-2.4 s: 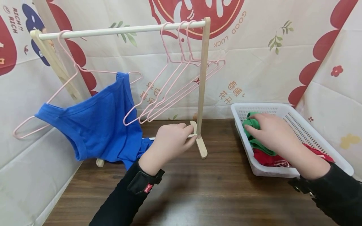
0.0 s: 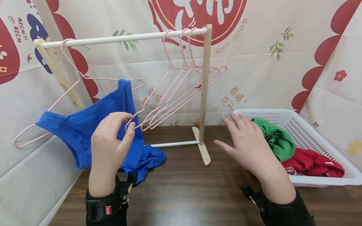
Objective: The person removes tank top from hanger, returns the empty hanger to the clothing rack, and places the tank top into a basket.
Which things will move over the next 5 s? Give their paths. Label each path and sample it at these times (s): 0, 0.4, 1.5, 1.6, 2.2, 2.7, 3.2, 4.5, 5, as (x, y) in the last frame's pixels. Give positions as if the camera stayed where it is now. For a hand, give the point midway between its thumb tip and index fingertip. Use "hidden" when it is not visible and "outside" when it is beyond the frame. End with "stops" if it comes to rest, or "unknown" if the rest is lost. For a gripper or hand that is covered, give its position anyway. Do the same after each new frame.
blue tank top: (105, 119) (105, 119) (105, 119) (105, 119) (105, 119) (110, 132) (114, 132) (119, 130) (122, 127)
pink wire hanger: (80, 86) (80, 86) (80, 86) (80, 86) (80, 86) (84, 85) (87, 85) (101, 83) (102, 77)
left hand: (138, 119) (121, 114) (82, 112) (79, 112) (64, 114) (59, 115) (65, 123) (80, 122) (81, 119)
right hand: (224, 130) (220, 134) (220, 136) (220, 136) (218, 138) (217, 140) (216, 140) stops

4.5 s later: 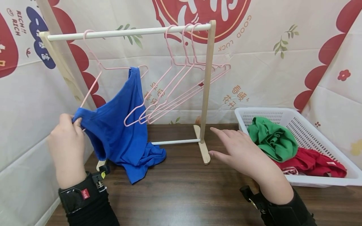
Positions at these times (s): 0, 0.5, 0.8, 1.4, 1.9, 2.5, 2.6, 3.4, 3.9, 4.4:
blue tank top: (120, 127) (124, 125) (121, 125) (125, 128) (130, 131) (135, 134) (136, 135) (140, 141) (141, 143) (146, 147)
pink wire hanger: (102, 80) (104, 74) (98, 74) (106, 80) (115, 85) (125, 94) (127, 97) (141, 110) (145, 115) (154, 123)
left hand: (81, 119) (82, 116) (77, 119) (82, 120) (88, 122) (100, 125) (102, 126) (111, 133) (114, 136) (120, 139)
right hand: (216, 140) (217, 140) (216, 140) (216, 133) stops

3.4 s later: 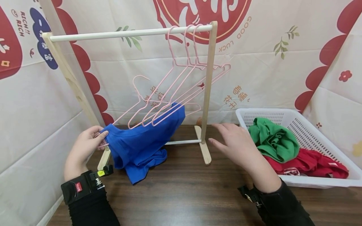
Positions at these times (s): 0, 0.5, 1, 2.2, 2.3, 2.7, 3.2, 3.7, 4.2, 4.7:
blue tank top: (141, 141) (143, 143) (147, 148) (156, 151) (157, 152) (160, 153) (162, 156) (163, 156) (165, 156) (168, 156)
pink wire hanger: (143, 110) (147, 116) (156, 124) (171, 130) (173, 130) (177, 132) (182, 135) (185, 135) (186, 133) (188, 129)
left hand: (113, 134) (116, 136) (122, 139) (136, 139) (137, 139) (140, 141) (143, 142) stops
right hand: (217, 133) (212, 133) (211, 134) (210, 139) (211, 140) (216, 149) (219, 153) (221, 154) (224, 150) (227, 144)

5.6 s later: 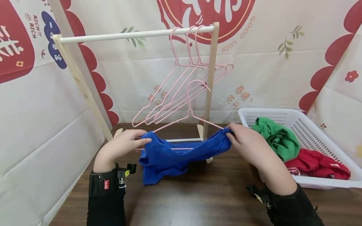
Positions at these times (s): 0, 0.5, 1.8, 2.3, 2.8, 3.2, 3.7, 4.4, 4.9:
blue tank top: (176, 156) (179, 155) (183, 156) (184, 154) (186, 154) (187, 154) (190, 155) (189, 157) (187, 158)
pink wire hanger: (189, 124) (191, 121) (210, 121) (218, 119) (222, 119) (224, 119) (221, 120) (211, 123) (210, 124)
left hand: (153, 142) (161, 136) (170, 133) (163, 132) (161, 135) (159, 139) (167, 139) (168, 140) (160, 139)
right hand: (231, 134) (231, 129) (228, 119) (235, 118) (239, 117) (240, 118) (237, 120) (231, 122) (227, 125)

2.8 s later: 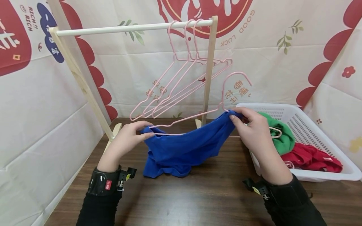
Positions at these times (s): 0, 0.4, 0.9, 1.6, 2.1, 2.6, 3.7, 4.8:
pink wire hanger: (219, 114) (222, 114) (219, 116) (209, 118) (208, 119) (201, 119) (179, 114) (166, 115)
left hand: (159, 130) (158, 133) (165, 134) (166, 135) (158, 134) (150, 133) (134, 133) (121, 137)
right hand: (236, 113) (237, 113) (235, 115) (228, 118) (225, 120) (225, 121) (228, 123) (233, 124)

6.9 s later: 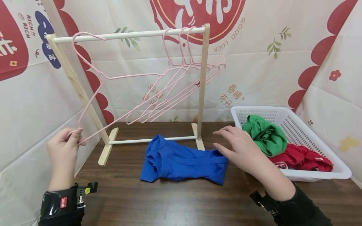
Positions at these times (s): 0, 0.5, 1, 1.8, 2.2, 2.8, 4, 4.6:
pink wire hanger: (111, 90) (100, 89) (105, 90) (125, 78) (135, 74) (147, 72) (154, 76) (154, 75)
left hand: (87, 131) (82, 134) (88, 134) (109, 121) (119, 115) (128, 109) (131, 107) (123, 107)
right hand: (219, 140) (219, 140) (216, 140) (208, 139) (208, 137) (208, 135) (206, 133) (204, 135)

